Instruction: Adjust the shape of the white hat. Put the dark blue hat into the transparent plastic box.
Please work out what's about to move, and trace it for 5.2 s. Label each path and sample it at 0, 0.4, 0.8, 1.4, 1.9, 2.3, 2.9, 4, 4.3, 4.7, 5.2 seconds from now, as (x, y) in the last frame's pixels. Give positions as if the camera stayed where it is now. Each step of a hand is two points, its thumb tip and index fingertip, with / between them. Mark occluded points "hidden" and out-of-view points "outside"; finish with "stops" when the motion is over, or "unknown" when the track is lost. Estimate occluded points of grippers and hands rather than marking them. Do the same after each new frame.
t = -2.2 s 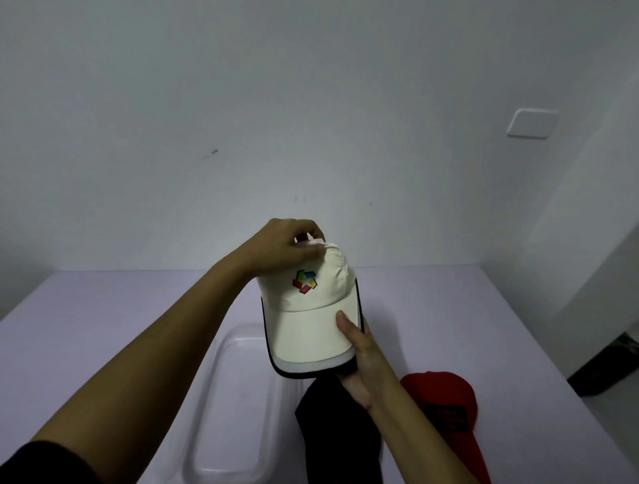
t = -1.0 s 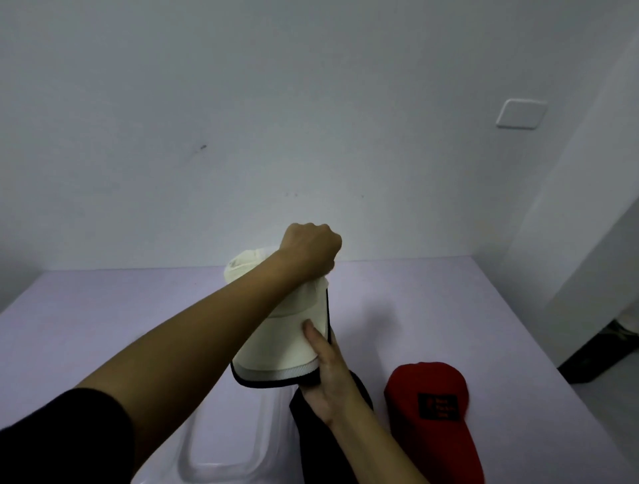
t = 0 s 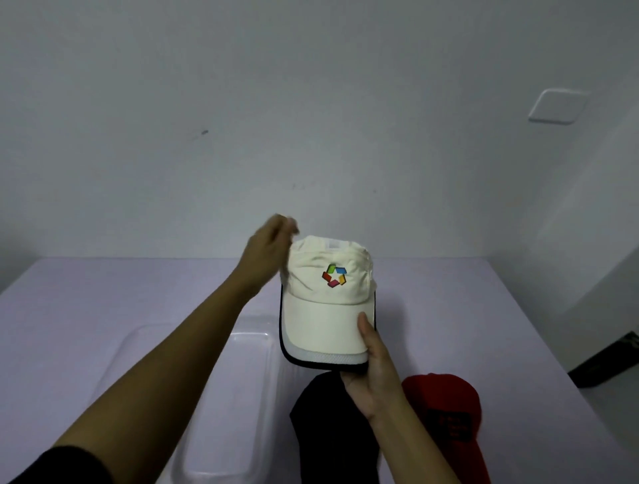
white cap with colorful logo: (329, 301) (340, 292) (336, 326) stops
dark blue cap with maroon brim: (335, 439) (335, 439) (335, 439) (335, 439) (335, 439) (335, 439) (335, 439) (319, 413) (226, 365) (232, 418) (231, 419)
left hand: (293, 219)/(297, 236) (323, 304)/(326, 310) (326, 337)/(316, 336) (319, 299)/(317, 285) (321, 298)/(322, 299) (330, 295)/(327, 305) (316, 304)/(312, 292) (303, 369)/(308, 360) (217, 332)/(225, 325) (230, 373)/(232, 371) (231, 336)/(226, 322)
right hand: (356, 316)/(342, 298) (357, 302)/(352, 297) (348, 334)/(350, 339) (350, 298)/(350, 284) (345, 302)/(344, 299) (345, 301)/(345, 303) (364, 305)/(364, 295) (362, 341)/(351, 334) (275, 411)/(286, 395) (259, 458)/(286, 405) (273, 411)/(299, 397)

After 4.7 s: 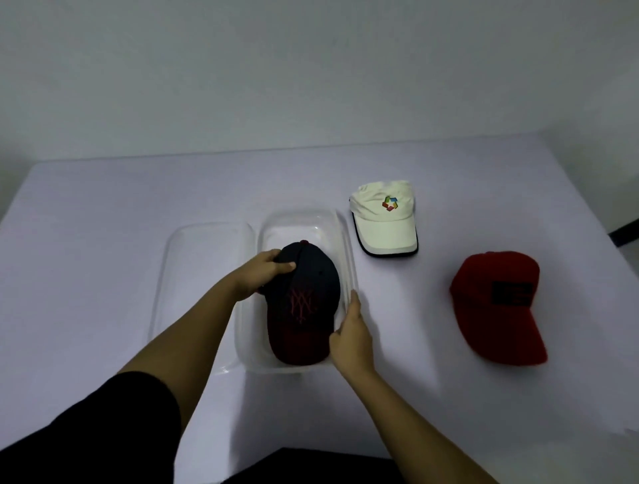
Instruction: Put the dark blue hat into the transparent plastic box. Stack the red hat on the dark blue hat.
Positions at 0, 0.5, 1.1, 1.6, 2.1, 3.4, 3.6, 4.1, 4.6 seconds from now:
dark blue cap with maroon brim: (302, 302) (301, 303) (301, 303) (301, 303) (301, 303) (290, 308) (290, 312) (297, 307) (298, 305)
red cap with black patch: (498, 306) (498, 306) (498, 306) (503, 313) (504, 301) (255, 170) (282, 216) (294, 236) (291, 230)
left hand: (296, 263)/(294, 262) (298, 226)/(283, 213) (491, 265)/(454, 255) (510, 294)/(492, 273) (503, 280)/(489, 253) (248, 163)/(249, 132) (276, 212)/(284, 191) (275, 250)/(280, 232) (276, 240)/(270, 220)
right hand: (338, 331)/(354, 288) (353, 292)/(370, 280) (525, 275)/(548, 243) (520, 297)/(507, 269) (521, 279)/(504, 246) (284, 317)/(296, 240) (285, 324)/(298, 242) (287, 308)/(319, 224) (293, 301)/(316, 226)

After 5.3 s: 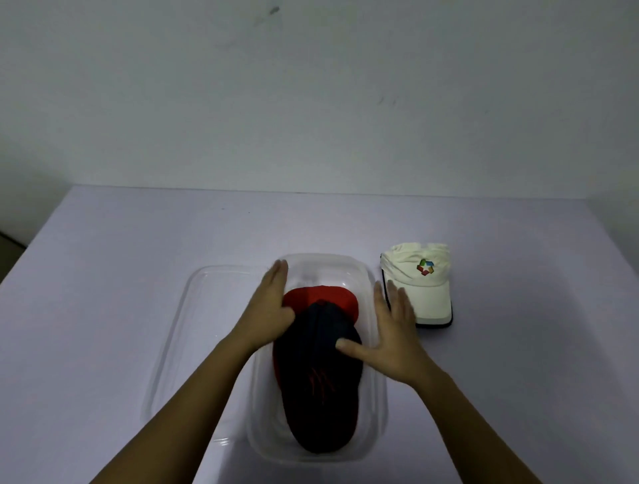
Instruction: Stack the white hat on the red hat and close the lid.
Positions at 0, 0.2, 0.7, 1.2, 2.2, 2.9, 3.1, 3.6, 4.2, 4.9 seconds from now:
white cap with colorful logo: (418, 283) (418, 283) (420, 288) (422, 262) (312, 223) (323, 275) (329, 279) (325, 270) (321, 274) (318, 272)
red cap with black patch: (323, 298) (323, 298) (323, 298) (323, 298) (306, 306) (303, 320) (303, 317) (312, 297) stops
left hand: (287, 309)/(282, 258) (342, 265)/(334, 228) (421, 269)/(405, 257) (424, 245)/(424, 244) (306, 205)/(305, 213) (327, 273)/(324, 276) (329, 284)/(328, 285) (308, 272)/(313, 273) (305, 289)/(301, 266) (298, 339)/(288, 341)
right hand: (335, 346)/(378, 276) (405, 283)/(425, 263) (432, 265)/(434, 253) (434, 224)/(441, 224) (315, 358)/(327, 290) (309, 374)/(322, 295) (310, 373)/(322, 292) (341, 270)/(340, 256) (343, 279)/(341, 268) (334, 331)/(343, 331)

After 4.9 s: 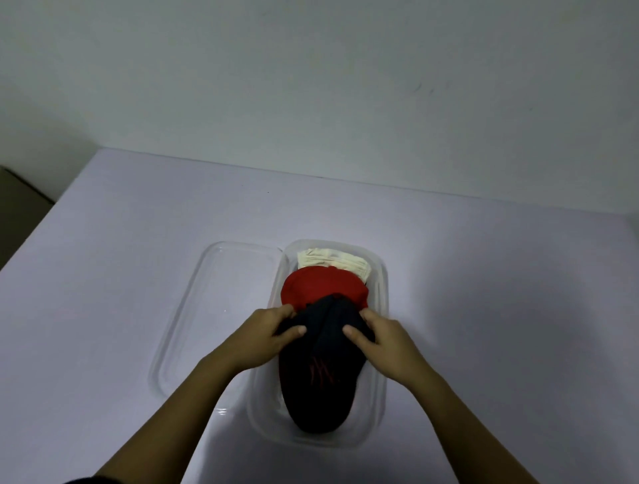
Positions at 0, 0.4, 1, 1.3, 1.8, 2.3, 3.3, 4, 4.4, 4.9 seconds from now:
dark blue cap with maroon brim: (321, 362) (325, 362) (320, 366) (324, 361) (316, 382) (319, 366) stops
transparent plastic lid: (218, 321) (218, 321) (218, 321) (229, 329) (141, 291) (319, 357) (319, 353) (319, 346) (320, 344) (320, 338)
left hand: (306, 325)/(295, 325) (298, 310)/(301, 302) (227, 300)/(197, 294) (223, 329)/(166, 340) (143, 270)/(100, 243) (284, 324)/(264, 302) (286, 321)/(270, 293) (300, 289)/(291, 241) (302, 274)/(292, 242) (269, 337)/(236, 315)
right hand: (343, 321)/(351, 323) (341, 321)/(350, 312) (304, 341)/(315, 296) (306, 335)/(323, 297) (298, 325)/(327, 275) (367, 339)/(388, 321) (361, 337)/(385, 321) (343, 337)/(390, 313) (344, 338)/(389, 313) (368, 337)/(408, 326)

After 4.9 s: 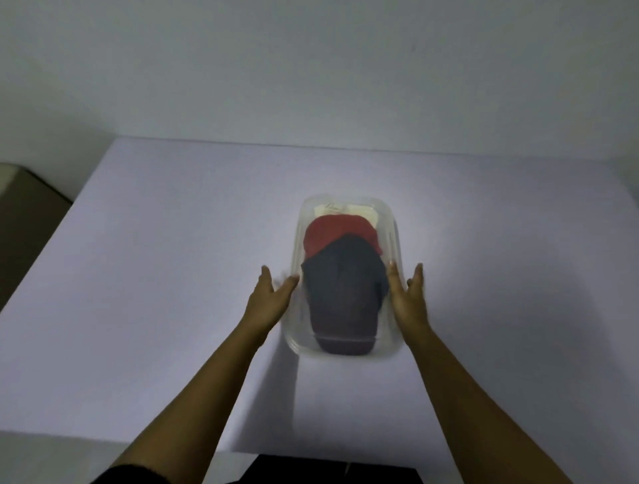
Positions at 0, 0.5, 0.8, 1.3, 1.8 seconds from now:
white cap with colorful logo: (345, 211) (346, 210) (353, 193) (372, 131) (373, 130)
dark blue cap with maroon brim: (344, 294) (345, 293) (352, 275) (372, 191) (374, 186)
red cap with black patch: (340, 229) (341, 229) (348, 212) (369, 142) (371, 140)
transparent plastic lid: (343, 274) (345, 276) (352, 259) (372, 185) (374, 177)
transparent plastic box: (343, 280) (346, 282) (351, 266) (371, 194) (372, 186)
left hand: (300, 273)/(266, 263) (298, 325)/(302, 326) (305, 306)/(312, 306) (334, 214)/(337, 224) (337, 202)/(314, 193)
right hand: (386, 264)/(420, 259) (371, 326)/(382, 316) (380, 310)/(385, 297) (395, 218)/(398, 217) (394, 209)/(417, 201)

